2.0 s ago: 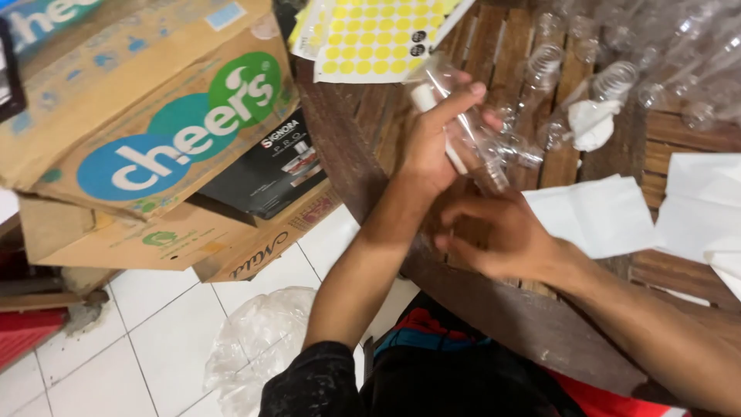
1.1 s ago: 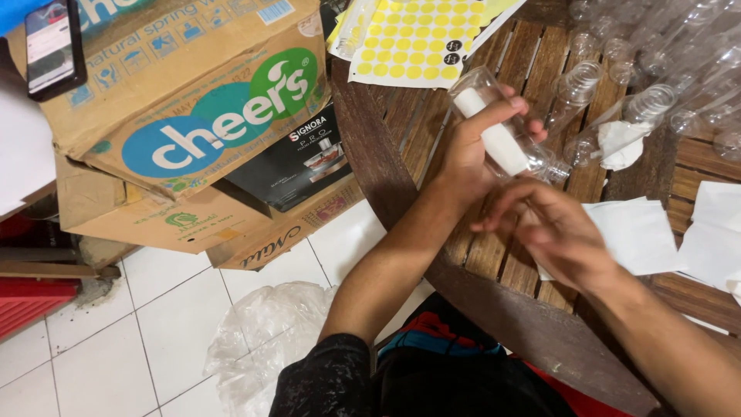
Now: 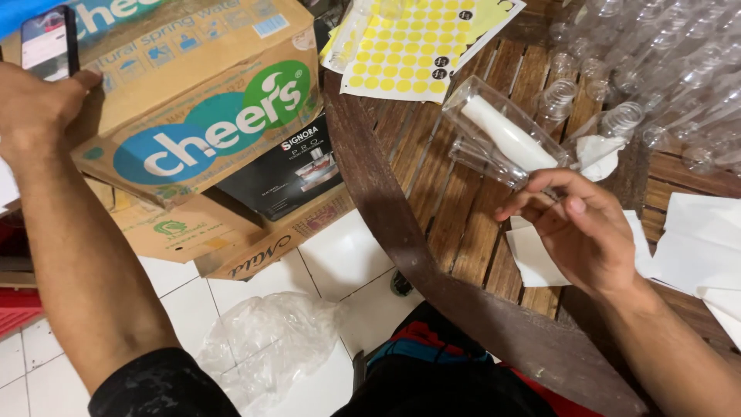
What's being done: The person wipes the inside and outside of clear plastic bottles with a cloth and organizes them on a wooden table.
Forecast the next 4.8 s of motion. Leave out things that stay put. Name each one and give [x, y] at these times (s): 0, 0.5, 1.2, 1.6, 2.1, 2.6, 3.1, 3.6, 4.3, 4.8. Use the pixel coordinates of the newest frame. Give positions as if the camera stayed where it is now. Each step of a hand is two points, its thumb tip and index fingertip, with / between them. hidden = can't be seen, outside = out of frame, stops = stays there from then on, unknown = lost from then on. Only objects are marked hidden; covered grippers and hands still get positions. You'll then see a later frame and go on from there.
clear plastic bottle: [506, 131] [505, 136] [502, 135] [501, 136] [500, 136] [499, 137] [495, 136] [503, 130] [542, 207] [548, 159]
rolled white tissue: [508, 134] [508, 138] [505, 138] [504, 139] [503, 139] [502, 141] [497, 139] [505, 132] [554, 214] [543, 171]
black smartphone: [50, 49] [48, 61] [28, 34] [27, 34] [29, 35] [56, 60] [65, 66] [66, 65] [76, 70] [80, 73]
left hand: [94, 67]/[47, 92] [91, 80]/[78, 87] [91, 86]/[9, 61] [85, 85]/[8, 61] [87, 86]/[9, 64] [94, 91]/[56, 77] [59, 100]/[48, 74] [35, 77]/[32, 72] [37, 74]/[38, 78] [42, 50]/[16, 61]
right hand: [566, 205]/[526, 192] [568, 207]/[527, 193] [562, 205]/[522, 192] [559, 209]/[519, 192] [557, 207]/[518, 191] [556, 206]/[518, 190] [551, 201]/[515, 190] [548, 197]/[519, 182] [615, 236]/[609, 250] [577, 218]/[564, 211]

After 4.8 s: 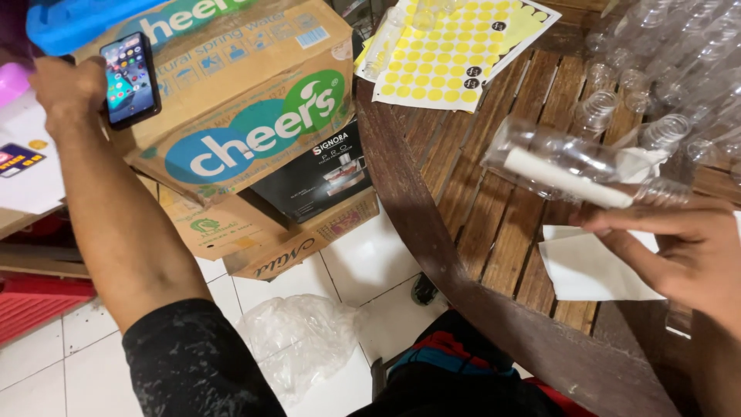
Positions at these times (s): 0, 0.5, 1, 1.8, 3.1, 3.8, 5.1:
clear plastic bottle: [573, 169] [573, 193] [572, 190] [586, 184] [598, 164] [603, 155] [647, 181]
rolled white tissue: [567, 181] [563, 208] [561, 204] [578, 198] [586, 176] [595, 170] [646, 194]
left hand: [98, 58]/[75, 67] [110, 49]/[58, 61] [92, 60]/[97, 73] [140, 108]/[137, 92] [127, 72]/[102, 88] [92, 70]/[92, 81] [101, 62]/[92, 89]
right hand: [603, 229]/[588, 222] [602, 252]/[587, 241] [600, 246]/[583, 241] [615, 242]/[599, 234] [609, 227]/[600, 215] [614, 232]/[604, 213] [665, 258]/[648, 263]

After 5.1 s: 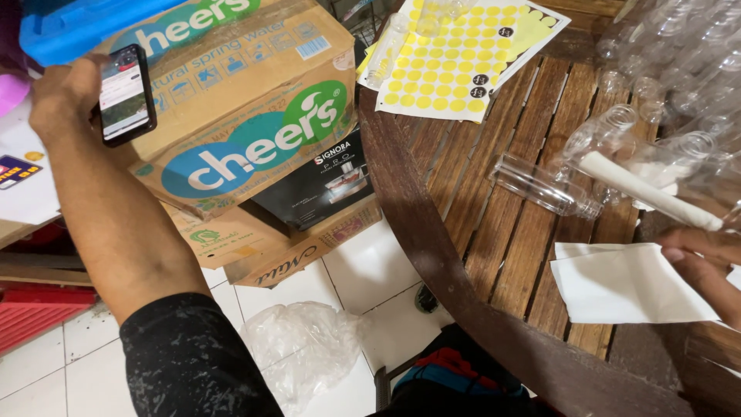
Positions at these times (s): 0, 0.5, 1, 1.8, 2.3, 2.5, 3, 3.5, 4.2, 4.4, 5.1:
clear plastic bottle: [648, 177] [640, 168] [563, 157] [629, 135] [645, 129] [639, 130] [625, 133] [629, 140] [653, 126] [652, 132] [701, 110]
rolled white tissue: [648, 191] [636, 181] [547, 166] [617, 134] [627, 141] [621, 143] [613, 139] [615, 143] [641, 144] [637, 150] [702, 124]
left hand: [104, 67]/[95, 93] [28, 22]/[27, 31] [535, 155]/[538, 141] [605, 100]/[683, 102] [601, 113]/[663, 114] [595, 129]/[657, 122] [565, 107]/[649, 113] [565, 92]/[658, 112] [577, 94]/[672, 113] [589, 95]/[696, 97] [662, 128]/[708, 97]
right hand: [667, 254]/[651, 260] [675, 283]/[649, 239] [560, 245]/[547, 213] [575, 253]/[579, 258] outside/[740, 237] outside/[736, 232] [588, 251]/[595, 209] [563, 247]/[580, 200] [704, 280]/[672, 233] [600, 260]/[603, 228] outside

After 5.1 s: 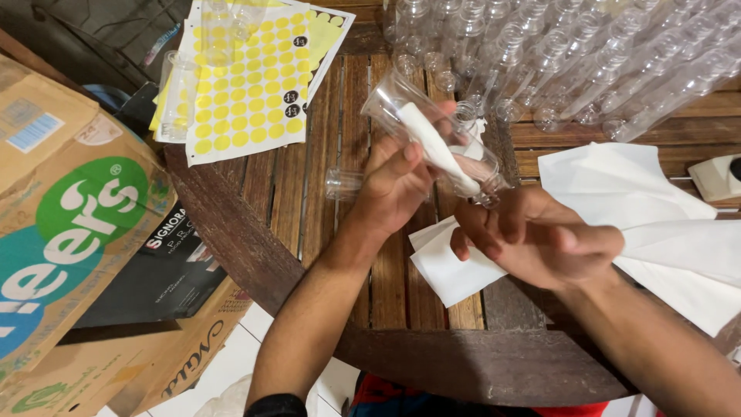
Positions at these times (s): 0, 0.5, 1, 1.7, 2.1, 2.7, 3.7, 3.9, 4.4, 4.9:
clear plastic bottle: [431, 137] [410, 160] [437, 151] [451, 138] [446, 136] [448, 131] [372, 154] [358, 153] [362, 150] [474, 213]
rolled white tissue: [437, 148] [401, 175] [429, 173] [437, 151] [436, 150] [442, 139] [384, 191] [388, 184] [490, 233] [494, 240]
left hand: [421, 150]/[448, 108] [402, 148]/[435, 133] [424, 146]/[443, 132] [414, 134]/[442, 137] [432, 144]/[457, 115] [445, 155]/[438, 112] [357, 145]/[391, 120] [333, 134]/[365, 116] [337, 153]/[403, 131] [498, 248]/[468, 191]
right hand: [563, 247]/[515, 244] [403, 272]/[409, 263] [433, 258]/[445, 261] [422, 253]/[417, 237] [441, 260]/[438, 246] [443, 245]/[443, 224] [393, 303]/[389, 232] [396, 291]/[394, 226] [478, 242]/[494, 239] [479, 259]/[461, 198]

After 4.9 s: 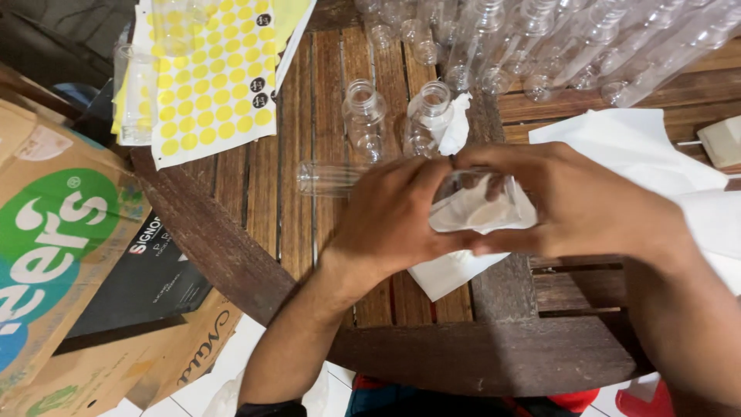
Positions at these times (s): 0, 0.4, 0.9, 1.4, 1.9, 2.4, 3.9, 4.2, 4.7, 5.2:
clear plastic bottle: [463, 200] [501, 173] [534, 153] [498, 185] [498, 185] [497, 184] [499, 204] [496, 206] stops
left hand: [491, 238]/[456, 176] [481, 216]/[465, 129] [507, 199]/[502, 118] [476, 221]/[452, 154] [470, 220]/[449, 155] [474, 225]/[454, 156] [495, 245]/[486, 159] [494, 239]/[478, 165] [491, 235]/[478, 165] [494, 245]/[476, 173]
right hand: [470, 251]/[448, 183] [519, 239]/[531, 128] [531, 211]/[553, 112] [513, 239]/[518, 152] [509, 237]/[517, 151] [506, 237]/[518, 148] [517, 258]/[498, 168] [501, 257]/[498, 172] [494, 241]/[491, 173] [482, 246]/[487, 168]

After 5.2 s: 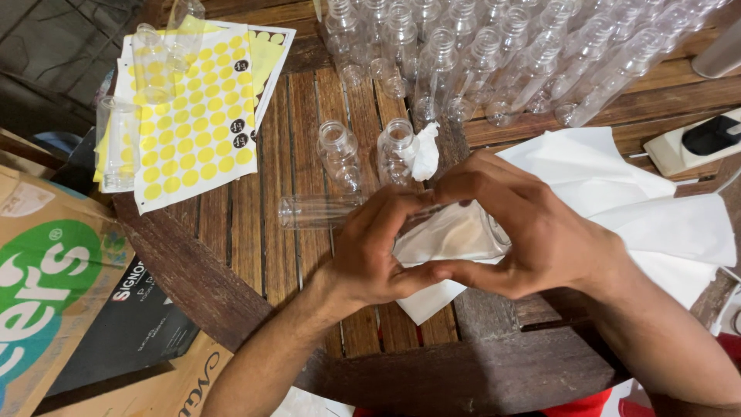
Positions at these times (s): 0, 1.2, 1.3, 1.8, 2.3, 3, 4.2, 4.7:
clear plastic bottle: [446, 232] [438, 270] [441, 264] [435, 247] [443, 231] [407, 223] stops
left hand: [452, 271]/[431, 205] [408, 220]/[465, 245] [415, 208]/[475, 253] [428, 223]/[458, 211] [450, 241]/[461, 221] [430, 244]/[429, 194] [421, 245]/[416, 187] [425, 242]/[422, 191]
right hand: [437, 274]/[435, 203] [460, 251]/[431, 197] [466, 242]/[442, 196] [470, 223]/[463, 185] [450, 223]/[480, 223] [469, 243]/[482, 222] [424, 255]/[415, 193] [428, 255]/[417, 195]

